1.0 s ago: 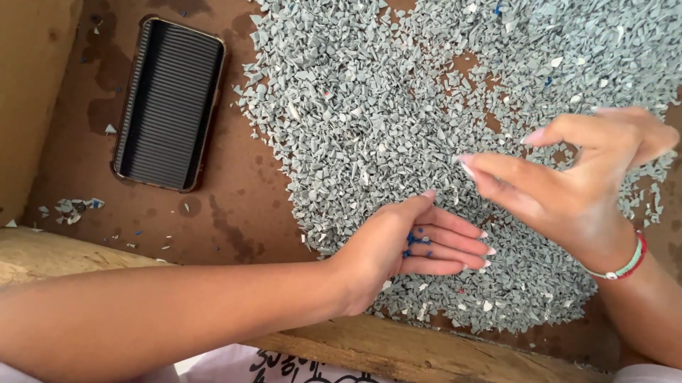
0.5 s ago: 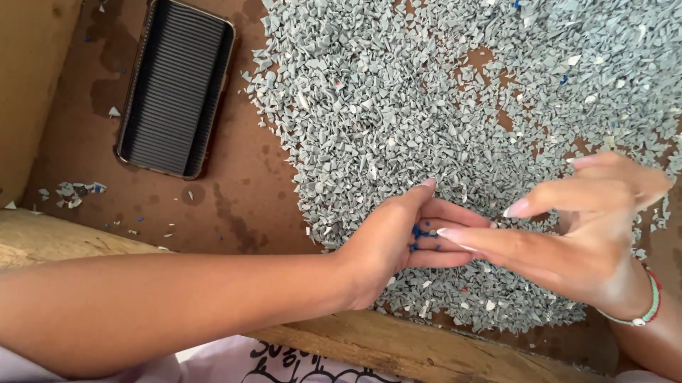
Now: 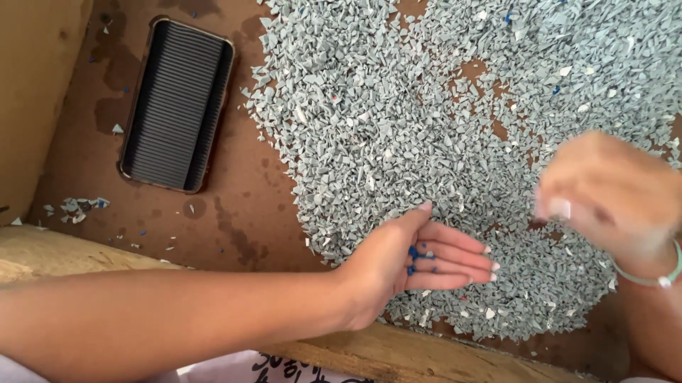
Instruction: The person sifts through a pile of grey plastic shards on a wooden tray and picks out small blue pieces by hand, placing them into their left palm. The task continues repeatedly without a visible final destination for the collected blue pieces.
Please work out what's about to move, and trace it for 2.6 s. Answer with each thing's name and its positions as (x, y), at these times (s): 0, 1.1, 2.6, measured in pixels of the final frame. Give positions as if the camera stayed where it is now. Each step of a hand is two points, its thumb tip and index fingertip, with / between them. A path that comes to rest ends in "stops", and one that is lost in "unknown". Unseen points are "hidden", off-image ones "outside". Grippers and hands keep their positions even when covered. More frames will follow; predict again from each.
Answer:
right hand: (544, 182)/(538, 203) (391, 124)/(399, 14) (467, 49)/(484, 49)

